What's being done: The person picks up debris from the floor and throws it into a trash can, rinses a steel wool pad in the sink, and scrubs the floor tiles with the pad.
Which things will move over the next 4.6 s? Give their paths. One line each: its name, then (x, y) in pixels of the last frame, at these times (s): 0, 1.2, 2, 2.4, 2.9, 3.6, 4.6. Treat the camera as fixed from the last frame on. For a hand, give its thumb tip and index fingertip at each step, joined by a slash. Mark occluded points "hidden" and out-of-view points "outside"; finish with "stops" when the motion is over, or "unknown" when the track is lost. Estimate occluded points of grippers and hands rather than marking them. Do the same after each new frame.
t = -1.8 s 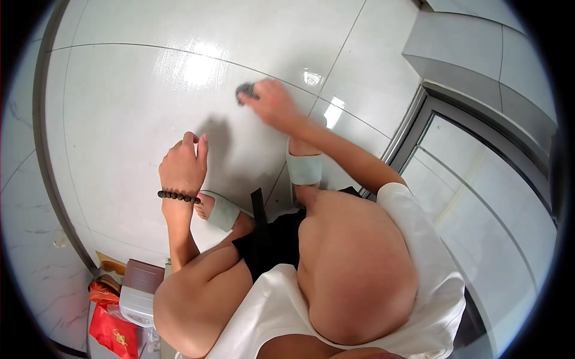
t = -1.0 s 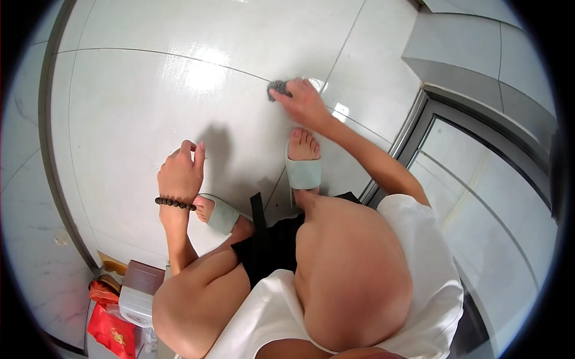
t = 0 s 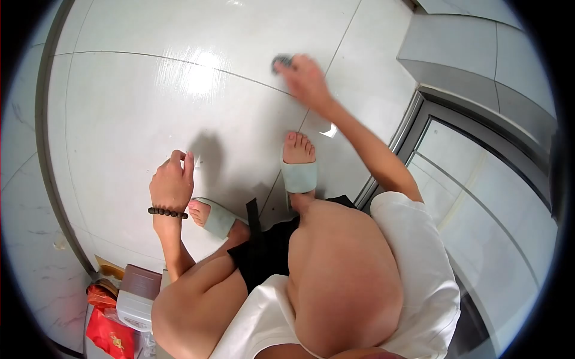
steel wool pad: (282, 64) (280, 27) (289, 15) (245, 82) (245, 97) (349, 4) (369, 40)
right hand: (290, 76)/(279, 69) (279, 37)/(276, 31) (290, 25)/(285, 17) (254, 93)/(243, 87) (253, 103)/(241, 97) (354, 15)/(346, 4) (375, 56)/(366, 42)

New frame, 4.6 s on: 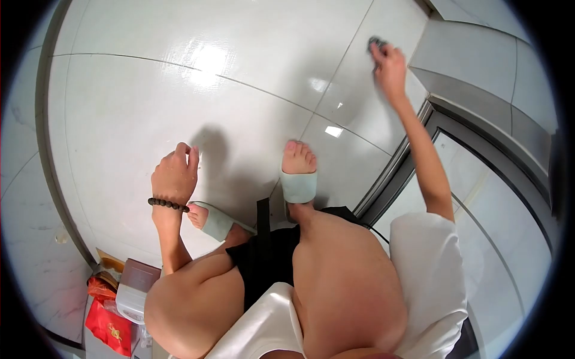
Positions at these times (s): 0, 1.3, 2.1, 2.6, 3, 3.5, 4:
steel wool pad: (376, 45) (381, 93) (359, 115) (419, 89) (362, 69) (412, 98) (390, 130)
left hand: (193, 148)/(186, 158) (195, 147)/(187, 157) (196, 147)/(188, 156) (199, 147)/(189, 151) (198, 149)/(189, 157) (202, 148)/(192, 154) (206, 150)/(195, 152)
right hand: (382, 61)/(373, 47) (381, 115)/(380, 92) (365, 137)/(359, 116) (414, 97)/(418, 85) (363, 90)/(359, 69) (409, 109)/(412, 94) (388, 142)/(390, 127)

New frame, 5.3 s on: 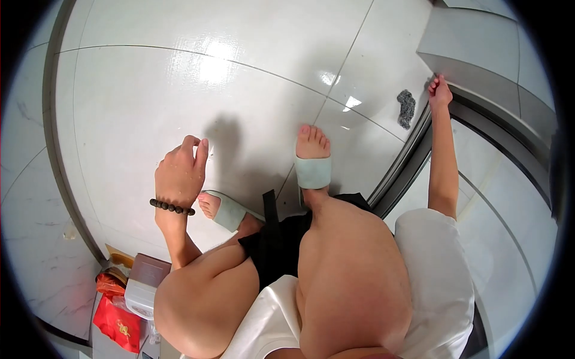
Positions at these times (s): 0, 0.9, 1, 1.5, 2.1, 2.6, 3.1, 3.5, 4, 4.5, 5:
right hand: (440, 73)/(436, 73) (435, 91)/(431, 88) (432, 94)/(428, 89) (419, 97)/(412, 92) (392, 94)/(384, 89) (379, 87)/(372, 76) (304, 101)/(292, 96) (194, 129)/(187, 129) (190, 140)/(182, 136) (177, 131)/(172, 128) (168, 96)/(165, 101)

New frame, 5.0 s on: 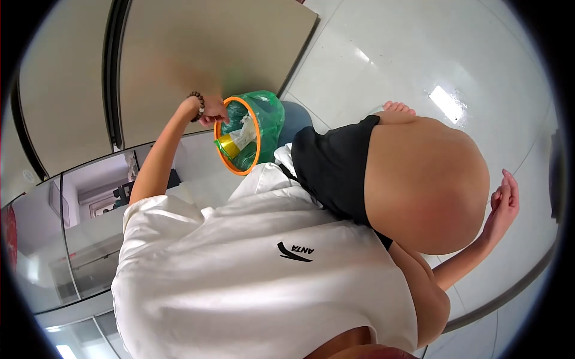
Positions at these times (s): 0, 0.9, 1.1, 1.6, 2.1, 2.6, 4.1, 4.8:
left hand: (228, 120)/(220, 123) (231, 95)/(227, 111) (224, 121)/(216, 132) (238, 143)/(231, 133) (218, 85)/(215, 83) (362, 14)/(354, 13) (233, 137)/(230, 141) (233, 131)/(233, 132)
right hand: (507, 180)/(505, 171) (500, 194)/(496, 187) (499, 196)/(495, 188) (499, 195)/(495, 188) (494, 213)/(491, 205) (448, 245)/(447, 239) (464, 228)/(464, 221) (464, 227)/(464, 221)

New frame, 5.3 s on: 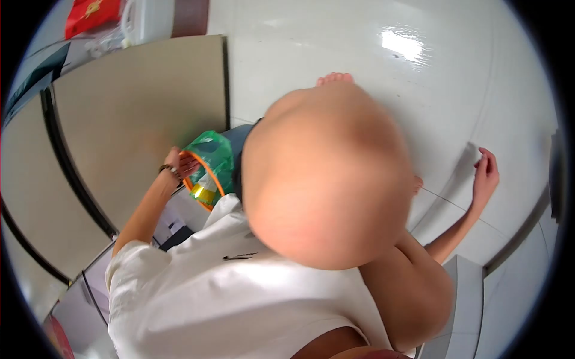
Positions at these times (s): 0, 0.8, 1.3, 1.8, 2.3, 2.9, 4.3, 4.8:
blue trash can with green liner: (211, 164) (186, 132) (213, 42) hidden hidden hidden hidden hidden
left hand: (184, 146)/(193, 152) (191, 132)/(191, 140) (180, 48)/(170, 40) unknown
right hand: (484, 155)/(480, 148) (490, 157)/(484, 152) (489, 162)/(485, 156) (491, 171)/(486, 167) (484, 175)/(480, 169) unknown

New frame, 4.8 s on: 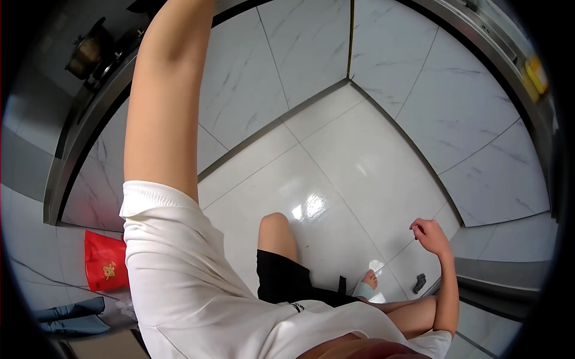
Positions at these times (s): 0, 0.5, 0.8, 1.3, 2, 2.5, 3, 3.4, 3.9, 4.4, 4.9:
steel wool pad: (419, 284) (419, 284) (419, 284) (425, 271) (412, 278) (413, 288) (438, 263) (411, 270) (425, 252) (426, 248) (411, 243)

